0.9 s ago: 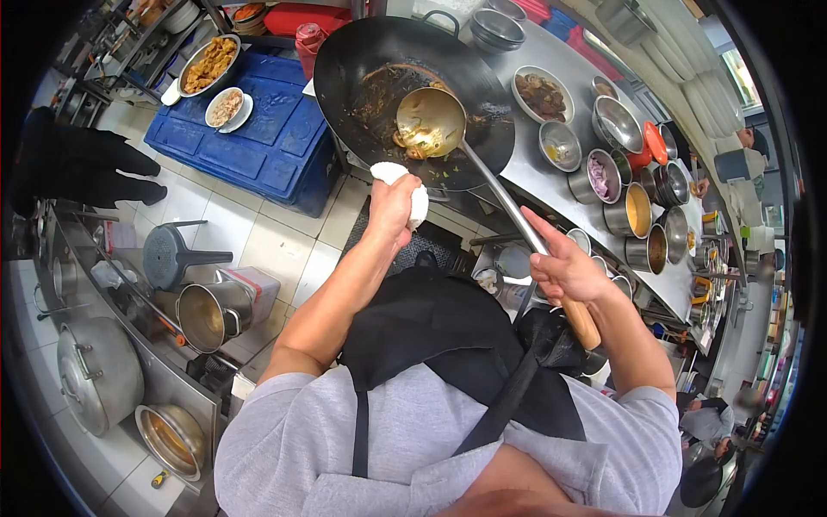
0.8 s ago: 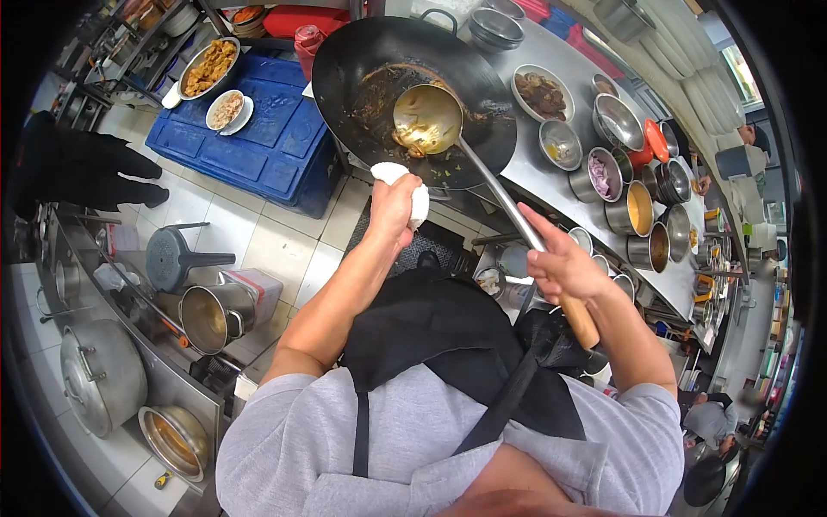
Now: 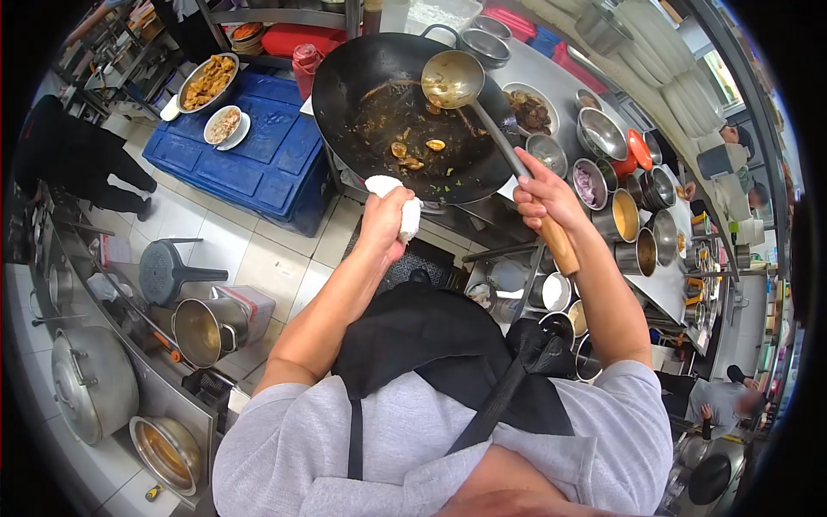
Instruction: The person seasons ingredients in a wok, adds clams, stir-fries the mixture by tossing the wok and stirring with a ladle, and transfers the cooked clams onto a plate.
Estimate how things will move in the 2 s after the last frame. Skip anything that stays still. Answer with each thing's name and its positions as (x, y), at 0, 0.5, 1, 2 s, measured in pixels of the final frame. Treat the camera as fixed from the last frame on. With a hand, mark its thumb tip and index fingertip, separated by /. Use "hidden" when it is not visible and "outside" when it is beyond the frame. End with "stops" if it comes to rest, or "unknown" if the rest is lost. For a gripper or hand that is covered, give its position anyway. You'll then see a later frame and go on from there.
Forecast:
large black wok: (415, 119) (408, 116) (407, 118) (394, 115)
metal ladle with wooden handle: (500, 141) (520, 154) (468, 151) (468, 173)
white cloth: (399, 203) (395, 197) (393, 196) (378, 196)
left hand: (408, 190)/(407, 193) (404, 184)/(402, 188) (402, 181)/(401, 186) (389, 184)/(386, 186)
right hand: (521, 180)/(516, 152) (534, 207)/(537, 171) (496, 210)/(490, 169) (510, 240)/(495, 189)

